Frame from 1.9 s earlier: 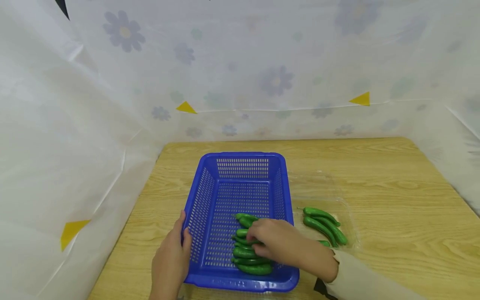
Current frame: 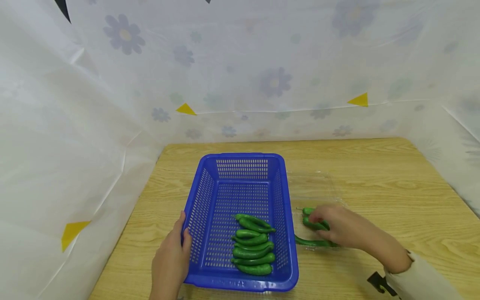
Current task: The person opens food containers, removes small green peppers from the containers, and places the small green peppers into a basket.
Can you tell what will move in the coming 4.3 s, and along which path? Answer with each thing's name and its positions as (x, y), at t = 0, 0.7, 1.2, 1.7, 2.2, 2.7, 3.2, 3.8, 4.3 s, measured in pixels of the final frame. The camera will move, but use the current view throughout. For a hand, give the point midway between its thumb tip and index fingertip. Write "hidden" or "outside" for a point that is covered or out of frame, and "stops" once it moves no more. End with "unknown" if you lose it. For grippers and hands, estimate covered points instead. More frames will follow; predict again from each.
curved green pepper: (313, 242) (312, 243) (313, 244) (313, 237) (319, 227) (311, 227) (285, 233) (264, 243) (252, 261)
right hand: (314, 230) (320, 245) (320, 247) (320, 240) (327, 230) (322, 234) (296, 236) (276, 246) (266, 262)

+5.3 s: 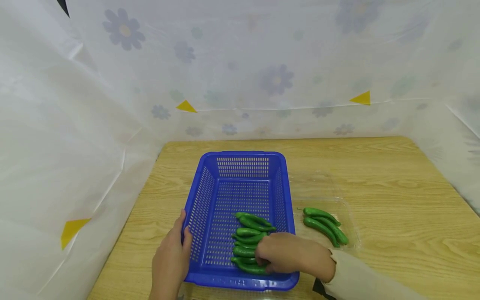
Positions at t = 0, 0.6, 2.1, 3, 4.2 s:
long green pepper: (322, 227) (322, 227) (322, 227) (316, 224) (309, 213)
right hand: (268, 273) (263, 256) (323, 226) (323, 230) (312, 218)

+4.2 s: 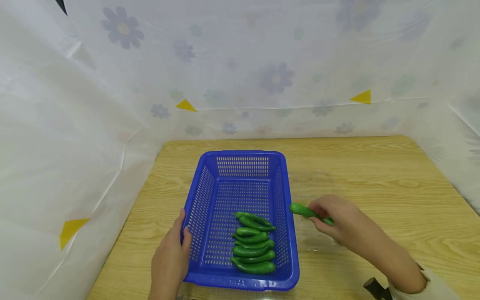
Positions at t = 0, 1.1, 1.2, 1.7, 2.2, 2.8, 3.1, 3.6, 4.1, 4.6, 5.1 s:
long green pepper: (310, 213) (253, 232) (252, 234) (251, 241) (252, 241) (256, 241) stops
right hand: (312, 217) (258, 234) (259, 237) (258, 241) (260, 240) (259, 228) (267, 224) (288, 217) (313, 215) (323, 214) (326, 213)

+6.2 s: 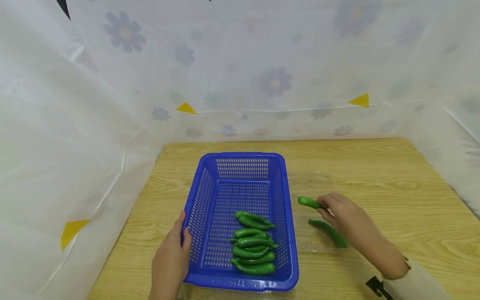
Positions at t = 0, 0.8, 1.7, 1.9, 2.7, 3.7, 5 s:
green pepper with thin stem: (314, 204) (274, 205) (249, 218) (251, 223) (249, 225) (253, 226) (253, 226)
right hand: (320, 209) (280, 210) (257, 220) (259, 223) (258, 222) (291, 208) (329, 229)

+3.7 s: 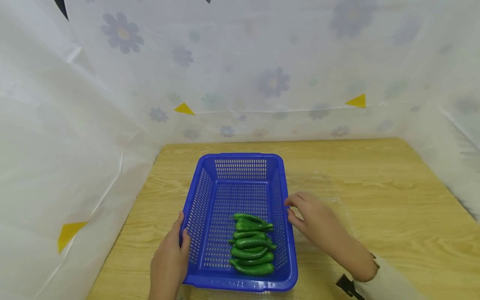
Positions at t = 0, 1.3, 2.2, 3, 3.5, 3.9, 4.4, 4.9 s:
slender green pepper: hidden (322, 226) (323, 214) (295, 209) (275, 209) (261, 209) (253, 212) (248, 214)
right hand: (289, 209) (328, 229) (323, 218) (296, 210) (277, 211) (266, 211) (257, 213) (254, 216)

